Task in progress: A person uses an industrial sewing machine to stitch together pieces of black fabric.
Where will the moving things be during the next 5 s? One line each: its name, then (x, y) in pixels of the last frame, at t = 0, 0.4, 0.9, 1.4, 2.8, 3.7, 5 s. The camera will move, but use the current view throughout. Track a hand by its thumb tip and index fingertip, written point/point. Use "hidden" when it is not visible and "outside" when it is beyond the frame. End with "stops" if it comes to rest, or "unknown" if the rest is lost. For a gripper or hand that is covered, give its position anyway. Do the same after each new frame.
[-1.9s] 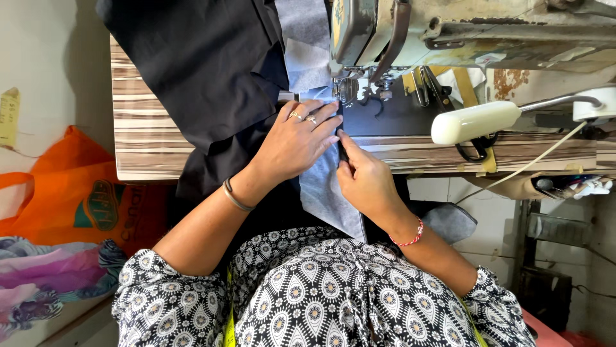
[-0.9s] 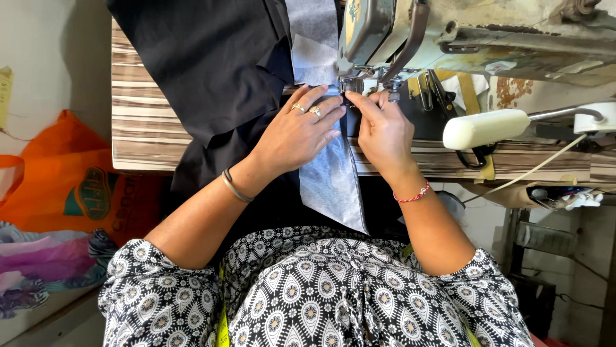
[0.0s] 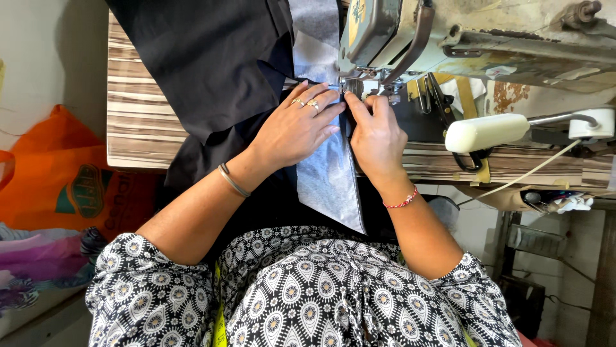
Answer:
black fabric garment with pale interfacing strip: (244, 87) (245, 88) (246, 86) (248, 88) (252, 93) (251, 97) (254, 89)
left hand: (340, 128)/(343, 105) (335, 127)/(343, 103) (336, 127)/(345, 102) (341, 150)/(346, 116) (338, 123)/(351, 115) (343, 194)/(349, 163) (330, 158)/(342, 136)
right hand: (363, 112)/(348, 94) (483, 148)/(495, 129) (524, 168)/(561, 132) (381, 170)/(398, 146) (350, 187)/(350, 162) (346, 189)/(345, 174) (363, 114)/(347, 97)

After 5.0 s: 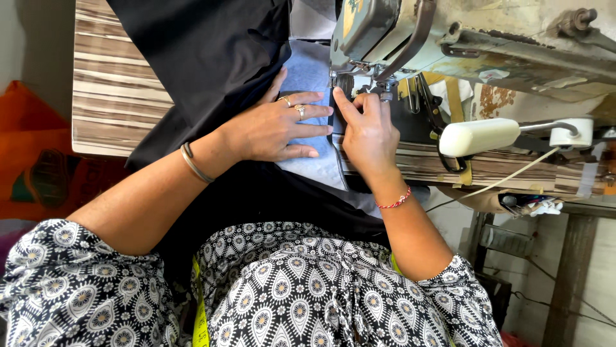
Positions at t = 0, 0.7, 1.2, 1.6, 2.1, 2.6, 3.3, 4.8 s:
black fabric garment with pale interfacing strip: (239, 77) (238, 87) (241, 118) (238, 118) (239, 113) (240, 114) (236, 112) (227, 96)
left hand: (316, 154)/(329, 131) (303, 129)/(318, 108) (226, 138)/(212, 72) (220, 149)/(224, 97) (325, 177)/(335, 152) (327, 183)/(337, 157) (321, 197)/(334, 164) (319, 131)/(333, 106)
right hand: (352, 110)/(336, 92) (350, 166)/(349, 149) (311, 229)/(297, 227) (319, 201)/(323, 187) (334, 203)/(339, 180) (334, 204)/(335, 183) (351, 121)/(341, 110) (344, 130)/(347, 133)

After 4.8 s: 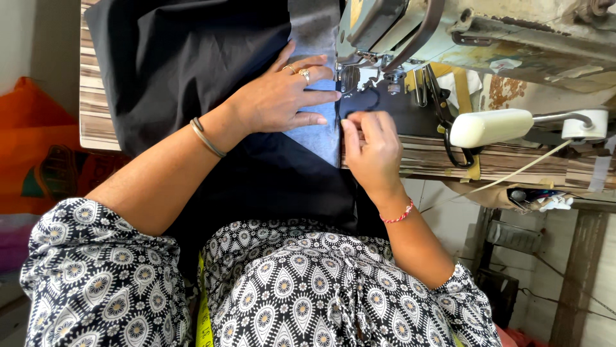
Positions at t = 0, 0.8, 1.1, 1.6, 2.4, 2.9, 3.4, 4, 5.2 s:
black fabric garment with pale interfacing strip: (231, 87) (232, 100) (231, 101) (231, 102) (231, 102) (230, 97) (230, 91) (233, 83) (237, 103)
left hand: (323, 122)/(336, 98) (324, 162)/(335, 135) (312, 160)/(330, 136) (336, 136)/(338, 113) (330, 176)/(342, 143) (326, 183)/(341, 145) (326, 159)/(339, 125) (328, 128)/(341, 97) (314, 142)/(324, 136)
right hand: (348, 121)/(351, 124) (315, 169)/(337, 164) (337, 174)/(344, 179) (340, 180)/(346, 161) (340, 182)/(338, 171) (350, 141)/(349, 137) (357, 109)/(346, 100) (356, 118)/(357, 116) (332, 205)/(340, 176)

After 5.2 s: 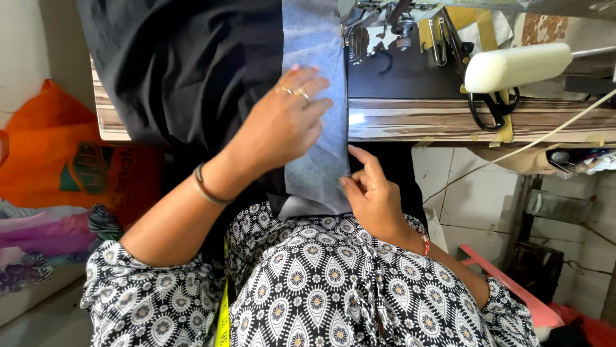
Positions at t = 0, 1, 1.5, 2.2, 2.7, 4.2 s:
black fabric garment with pale interfacing strip: (236, 82) (230, 74) (226, 71) (227, 63) (226, 52) (229, 56)
left hand: (319, 116)/(328, 108) (334, 170)/(343, 133) (333, 152)/(341, 117) (331, 114)/(342, 84) (327, 91)/(343, 63) (336, 125)/(345, 91)
right hand: (345, 181)/(351, 151) (358, 130)/(354, 120) (358, 72)/(346, 60) (364, 73)/(346, 58) (371, 75)/(358, 57) (343, 136)/(341, 115)

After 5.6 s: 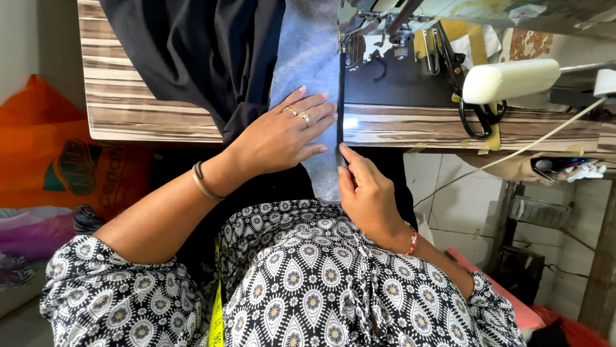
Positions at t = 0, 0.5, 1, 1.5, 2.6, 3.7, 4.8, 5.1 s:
black fabric garment with pale interfacing strip: (250, 63) (250, 63) (248, 55) (248, 44) (269, 52) (265, 33) (275, 32) (274, 34)
left hand: (329, 148)/(335, 116) (331, 152)/(342, 120) (327, 144)/(337, 111) (328, 121)/(340, 92) (336, 142)/(345, 126) (331, 131)/(339, 117) (329, 114)/(335, 105) (331, 116)/(336, 106)
right hand: (341, 165)/(339, 145) (338, 165)/(338, 149) (355, 86)/(344, 76) (366, 95)/(349, 79) (345, 148)/(343, 141) (361, 78)/(343, 64) (365, 108)/(343, 104) (361, 111)/(343, 107)

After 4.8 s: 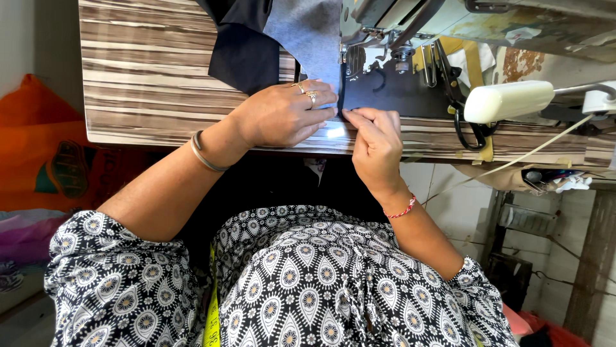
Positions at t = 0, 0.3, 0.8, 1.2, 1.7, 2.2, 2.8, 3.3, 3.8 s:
black fabric garment with pale interfacing strip: (277, 40) (277, 43) (277, 39) (276, 31) (275, 17) (270, 13) (269, 7) (272, 5) (273, 2)
left hand: (329, 122)/(335, 114) (330, 125)/(336, 115) (331, 129)/(336, 113) (329, 115)/(338, 99) (327, 90)/(336, 80) (322, 71)/(332, 71) (318, 63)/(335, 60) (317, 61)/(336, 63) (314, 62)/(336, 58)
right hand: (364, 118)/(343, 113) (360, 120)/(342, 116) (350, 122)/(342, 115) (355, 113)/(342, 102) (357, 98)/(344, 81) (362, 97)/(346, 70) (363, 98)/(348, 68) (514, 138)/(542, 111) (517, 139)/(565, 117)

